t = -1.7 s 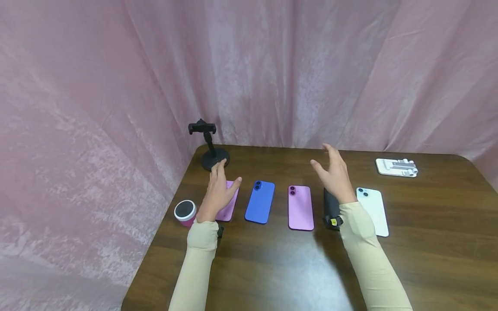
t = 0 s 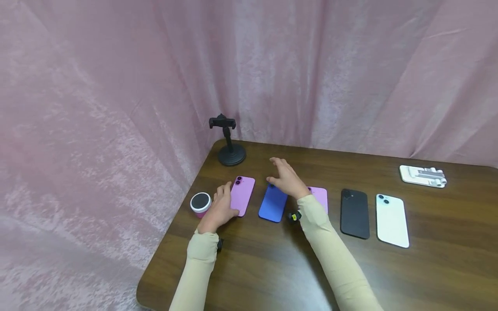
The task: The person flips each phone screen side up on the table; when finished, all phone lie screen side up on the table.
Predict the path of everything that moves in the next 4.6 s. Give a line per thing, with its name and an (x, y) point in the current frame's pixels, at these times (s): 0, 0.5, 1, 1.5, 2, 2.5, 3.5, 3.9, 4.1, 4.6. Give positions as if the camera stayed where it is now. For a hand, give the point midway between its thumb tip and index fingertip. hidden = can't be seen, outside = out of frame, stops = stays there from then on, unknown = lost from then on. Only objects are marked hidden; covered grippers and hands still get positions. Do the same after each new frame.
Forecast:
left hand: (233, 196) (234, 200) (236, 203) (236, 205) (236, 205) (238, 207) (241, 200) (239, 199) (238, 199) (233, 199)
right hand: (266, 169) (251, 176) (246, 182) (245, 183) (246, 182) (249, 177) (243, 175) (241, 177) (241, 178) (243, 181)

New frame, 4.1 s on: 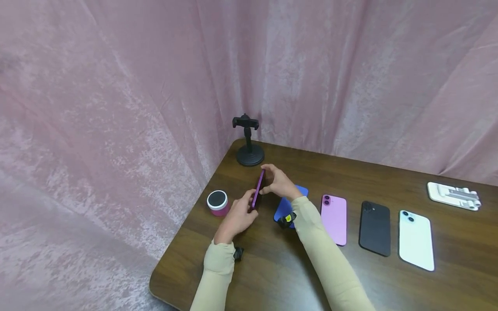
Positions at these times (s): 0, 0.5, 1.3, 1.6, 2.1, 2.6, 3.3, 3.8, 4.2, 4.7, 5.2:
left hand: (254, 200) (249, 200) (246, 204) (248, 206) (253, 204) (256, 203) (276, 200) (287, 204) (290, 209) stops
right hand: (259, 179) (260, 183) (259, 187) (259, 189) (260, 190) (261, 185) (280, 183) (290, 187) (296, 187) (298, 188) (300, 191)

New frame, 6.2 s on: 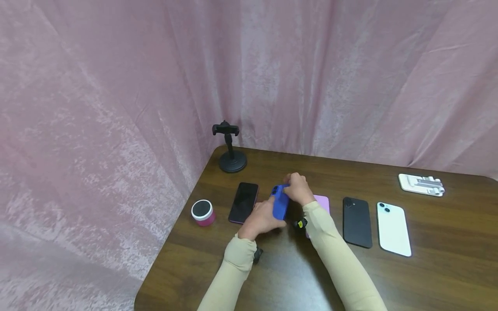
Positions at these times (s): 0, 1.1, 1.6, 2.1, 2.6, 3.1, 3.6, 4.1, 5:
blue phone: (280, 203) (275, 199) (270, 196) (268, 199) (269, 202) (272, 202) (273, 204) stops
left hand: (278, 208) (272, 203) (268, 200) (263, 201) (260, 202) (262, 201) (263, 203) (264, 203) (273, 204)
right hand: (282, 186) (275, 182) (271, 186) (270, 191) (273, 197) (276, 205) (278, 206) (280, 207) (283, 199)

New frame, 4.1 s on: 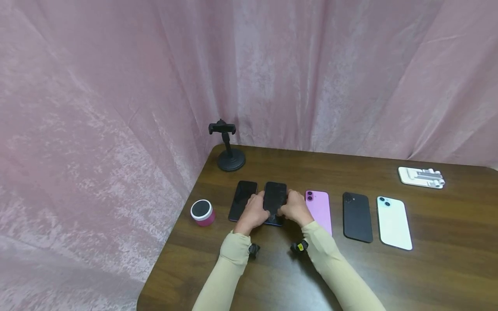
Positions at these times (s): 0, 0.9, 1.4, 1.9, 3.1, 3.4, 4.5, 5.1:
left hand: (264, 201) (272, 202) (295, 203) (306, 207) (309, 219) (306, 219) (312, 219) (313, 207)
right hand: (279, 205) (282, 196) (302, 192) (314, 193) (315, 199) (317, 196) (322, 191) (315, 190)

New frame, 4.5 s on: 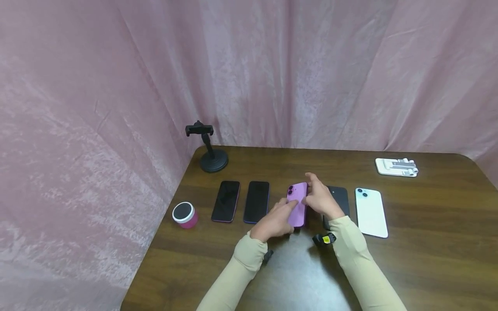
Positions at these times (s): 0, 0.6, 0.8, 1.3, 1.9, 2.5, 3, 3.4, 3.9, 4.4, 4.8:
pink phone: (296, 204) (292, 198) (292, 198) (288, 199) (287, 199) (289, 200) (289, 200) (291, 201) stops
left hand: (293, 215) (293, 202) (291, 202) (287, 203) (282, 199) (281, 204) (286, 205) (286, 205) (285, 204) (284, 196) (301, 194)
right hand: (302, 187) (295, 186) (291, 189) (288, 193) (288, 198) (292, 198) (294, 199) (294, 202) (295, 200) (297, 191) (316, 183)

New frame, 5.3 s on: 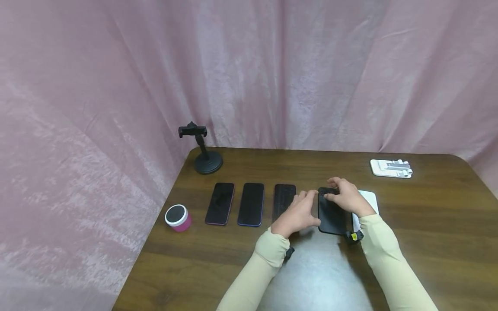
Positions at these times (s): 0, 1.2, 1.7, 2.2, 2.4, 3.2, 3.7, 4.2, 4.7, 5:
black phone: (331, 212) (332, 211) (332, 211) (331, 211) (330, 208) (324, 202) (326, 204) (323, 205) stops
left hand: (317, 206) (321, 221) (321, 221) (322, 221) (324, 221) (328, 208) (326, 205) (322, 202) (315, 203) (313, 202)
right hand: (322, 187) (329, 194) (330, 194) (331, 190) (332, 187) (323, 185) (324, 193) (321, 199) stops

